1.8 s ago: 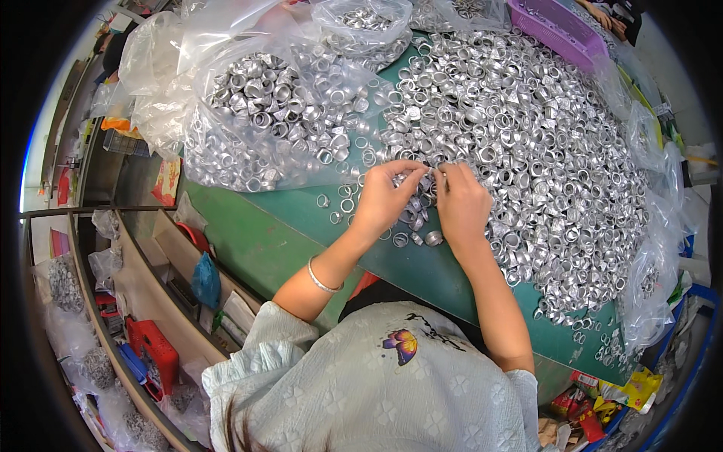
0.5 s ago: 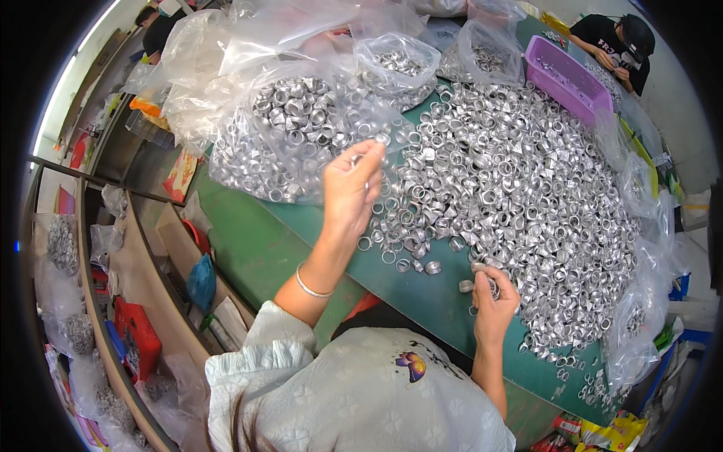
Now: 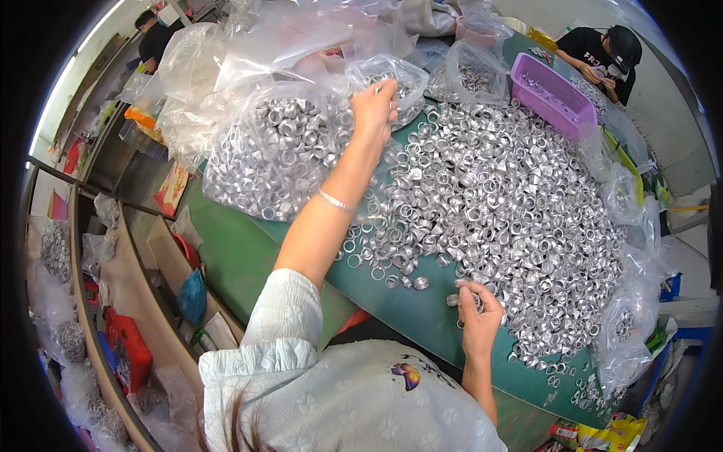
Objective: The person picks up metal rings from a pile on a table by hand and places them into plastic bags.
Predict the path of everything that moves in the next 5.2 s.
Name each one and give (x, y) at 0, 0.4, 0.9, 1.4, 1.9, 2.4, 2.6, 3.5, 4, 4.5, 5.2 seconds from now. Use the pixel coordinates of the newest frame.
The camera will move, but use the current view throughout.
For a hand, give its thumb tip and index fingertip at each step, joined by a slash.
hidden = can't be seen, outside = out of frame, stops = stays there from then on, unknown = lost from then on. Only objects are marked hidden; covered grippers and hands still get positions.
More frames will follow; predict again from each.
handful of silver rings: hidden (401, 246) (393, 271) (420, 250) (428, 275) (409, 213) (401, 190) (411, 278) (411, 270) (416, 285) (412, 267)
handful of silver rings: (476, 302) (479, 309) (472, 300) (464, 291) (460, 305) (457, 315) (471, 294) (459, 296) (468, 304) (472, 299) (453, 283)
silver ring: hidden hidden hidden (456, 268) (452, 277) (391, 86) hidden hidden hidden hidden hidden
left hand: (400, 85)/(401, 85) (409, 214)/(422, 223) (394, 235)/(397, 250) (433, 255)/(436, 242) (449, 287)/(457, 268) (410, 96)/(399, 86) (422, 189)/(424, 176) (433, 274)/(439, 267) (435, 275)/(440, 275) (433, 270)/(439, 278) (431, 264)/(434, 270)
right hand: (463, 291)/(459, 286) (483, 289)/(473, 292) (441, 257)/(447, 250) (468, 264)/(461, 270) (463, 277)/(449, 280) (457, 286)/(441, 287) (454, 281)/(451, 278) (436, 285)/(441, 273) (447, 294)/(446, 287) (455, 287)/(450, 284) (434, 273)/(438, 265)

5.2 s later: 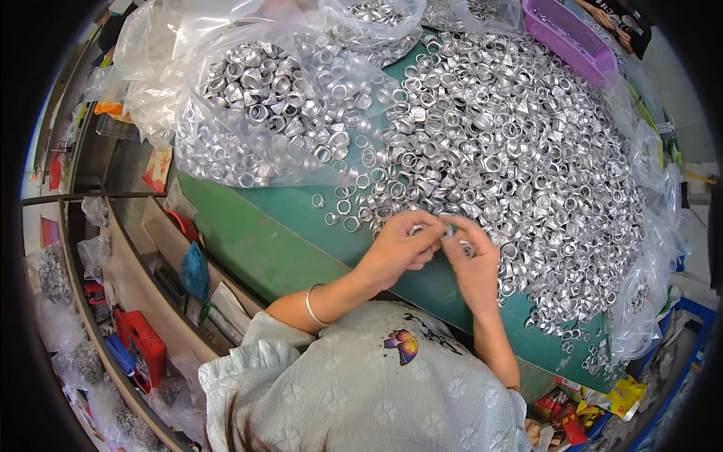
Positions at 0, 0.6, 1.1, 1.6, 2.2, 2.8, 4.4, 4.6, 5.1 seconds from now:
handful of silver rings: (417, 231) (430, 214) (441, 200) (441, 211) (430, 196) (416, 215) (422, 216) (443, 234) (444, 245)
handful of silver rings: (467, 247) (484, 232) (499, 220) (503, 241) (500, 236) (586, 245) (498, 233) (485, 260) (486, 275)
left hand: (440, 227)/(443, 232) (449, 180)/(442, 169) (461, 201)/(457, 186) (467, 220)/(463, 204) (450, 194)/(455, 176) (441, 217)/(444, 202) (451, 223)/(455, 200) (470, 244)/(479, 218) (469, 258)/(473, 250)
right hand: (444, 236)/(447, 225) (467, 185)/(474, 175) (480, 205)/(478, 201) (483, 225)/(484, 221) (480, 222)/(483, 217) (579, 224)/(577, 223) (494, 197)/(485, 209) (489, 220)/(474, 233) (499, 237)/(483, 250)

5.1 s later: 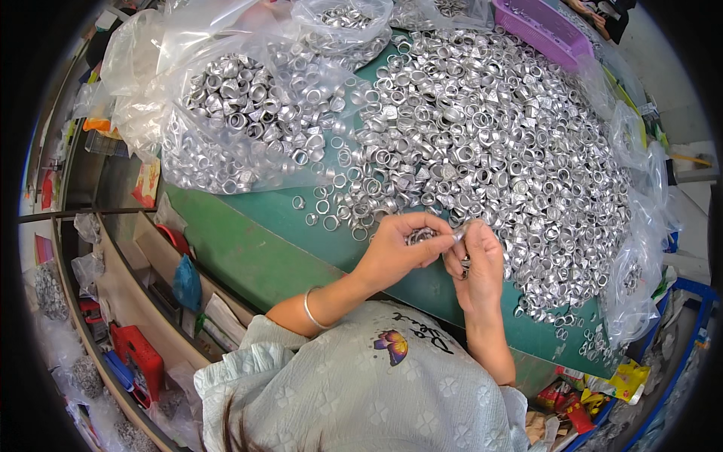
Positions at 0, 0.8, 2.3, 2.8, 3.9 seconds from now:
handful of silver rings: (420, 236) hidden hidden (389, 223) (398, 241)
handful of silver rings: (465, 263) hidden hidden (463, 243) (469, 255)
left hand: (447, 246)/(450, 239) (427, 207)/(423, 202) (402, 201)/(401, 195) (412, 225)/(413, 216) (418, 236)/(420, 244)
right hand: (475, 224)/(460, 238) (450, 206)/(457, 193) (419, 218)/(428, 216) (442, 232)/(445, 226) (449, 251)/(452, 241)

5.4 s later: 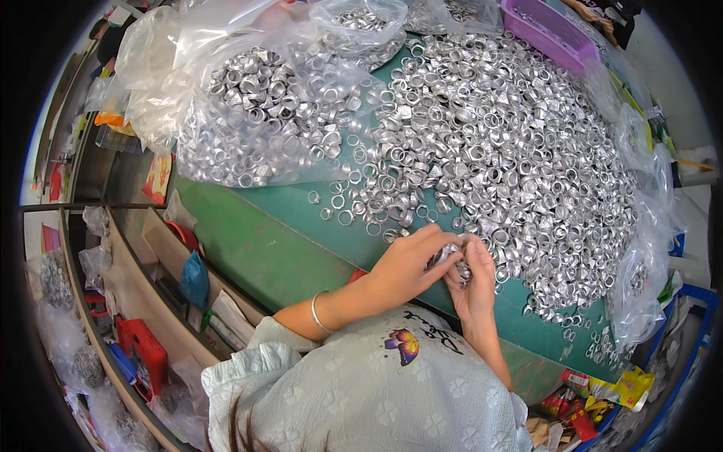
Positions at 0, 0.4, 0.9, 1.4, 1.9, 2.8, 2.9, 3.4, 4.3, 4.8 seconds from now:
handful of silver rings: (441, 257) (461, 252) (430, 251) (436, 266) (427, 242) (445, 248) (444, 248) (451, 246) (483, 248) (472, 226)
handful of silver rings: (463, 272) (460, 276) (492, 258) (494, 266) (497, 263) (546, 255) (545, 256) (539, 253) (504, 273) (523, 264)
left hand: (451, 260)/(457, 241) (458, 265)/(475, 234) (440, 219)/(469, 223) (452, 260)/(475, 234) (449, 243)/(458, 222) (466, 256)/(472, 244) (465, 256)/(472, 244) (475, 254)/(480, 241) (497, 265)/(507, 253) (491, 208)/(494, 222)
right hand: (473, 245)/(460, 242) (480, 239)/(461, 236) (512, 245)/(498, 233) (515, 244)/(497, 246) (528, 245)/(498, 234) (523, 239)/(560, 230) (522, 237)/(561, 230) (516, 237)/(554, 230) (486, 270)/(516, 222) (509, 258)/(511, 238)

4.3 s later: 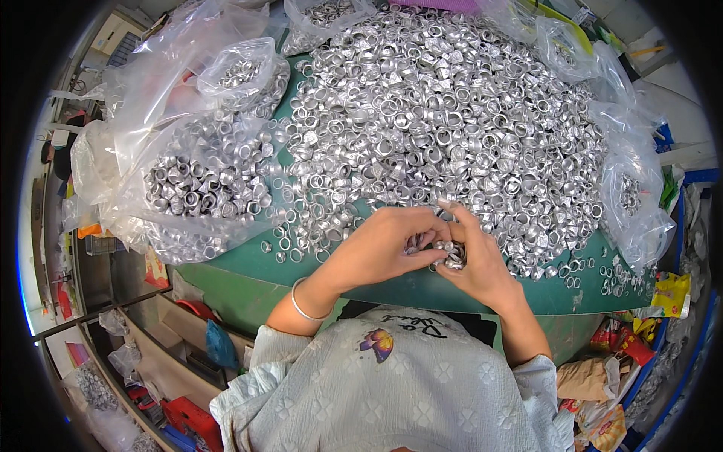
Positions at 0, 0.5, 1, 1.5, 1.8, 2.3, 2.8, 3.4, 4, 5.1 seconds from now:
handful of silver rings: (418, 242) (392, 228) (397, 233) (406, 261) (406, 256) (406, 248) (424, 253) (394, 244) (416, 238) (417, 230)
handful of silver rings: (454, 257) (471, 240) (461, 232) (460, 235) (457, 235) (461, 236) (461, 231) (525, 189) (551, 180) hidden
left hand: (439, 253)/(445, 237) (401, 203)/(418, 212) (421, 227)/(428, 228) (440, 255)/(441, 238) (441, 272)/(442, 258) (423, 248)/(433, 246) (446, 248)/(445, 240) (394, 213)/(411, 220) (422, 214)/(431, 227) (425, 207)/(429, 220)
right hand: (438, 258)/(445, 201) (454, 239)/(449, 219) (490, 205)/(465, 196) (485, 210)/(460, 191) (481, 212)/(460, 198) (485, 215)/(469, 208) (469, 213)/(464, 202) (544, 169)/(529, 160) (537, 171)/(531, 162) (498, 53)/(491, 44)

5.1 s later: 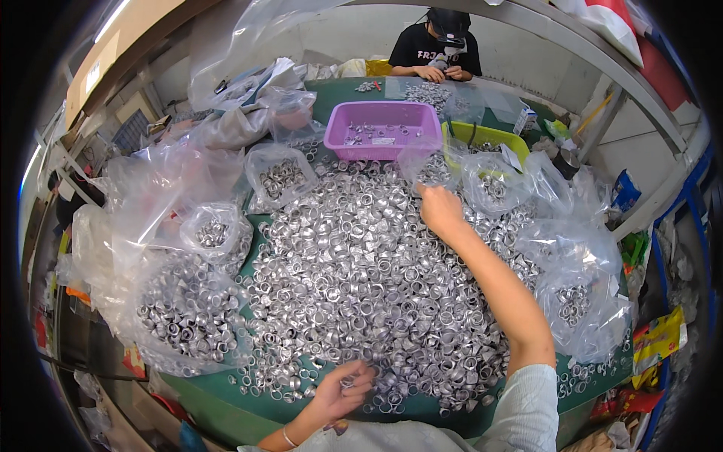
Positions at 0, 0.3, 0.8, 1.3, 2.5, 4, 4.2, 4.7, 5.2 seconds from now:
handful of silver rings: (348, 381) (350, 380) (347, 377) (340, 386) (329, 396) (315, 418) (316, 420) (315, 411) (312, 424)
small clear plastic bag of rings: (427, 168) (428, 169) (428, 166) (415, 175) (412, 172) (360, 228) stops
silver ring: hidden hidden hidden hidden hidden (338, 401) (337, 409) (345, 394) (326, 381)
left hand: (356, 362)/(358, 373) (358, 360)/(361, 372) (356, 359)/(357, 369) (346, 364)/(352, 376) (335, 377)/(340, 387) (338, 420)/(329, 401) (340, 423)/(329, 402) (324, 414)/(331, 409) (312, 408)/(326, 410)
right hand: (429, 204)/(424, 195) (429, 207)/(422, 196) (441, 146)/(443, 141) (446, 164)/(441, 147) (446, 161)/(440, 158) (341, 406)/(339, 402) (342, 416)/(340, 412) (346, 403)/(341, 396) (330, 388)/(330, 383)

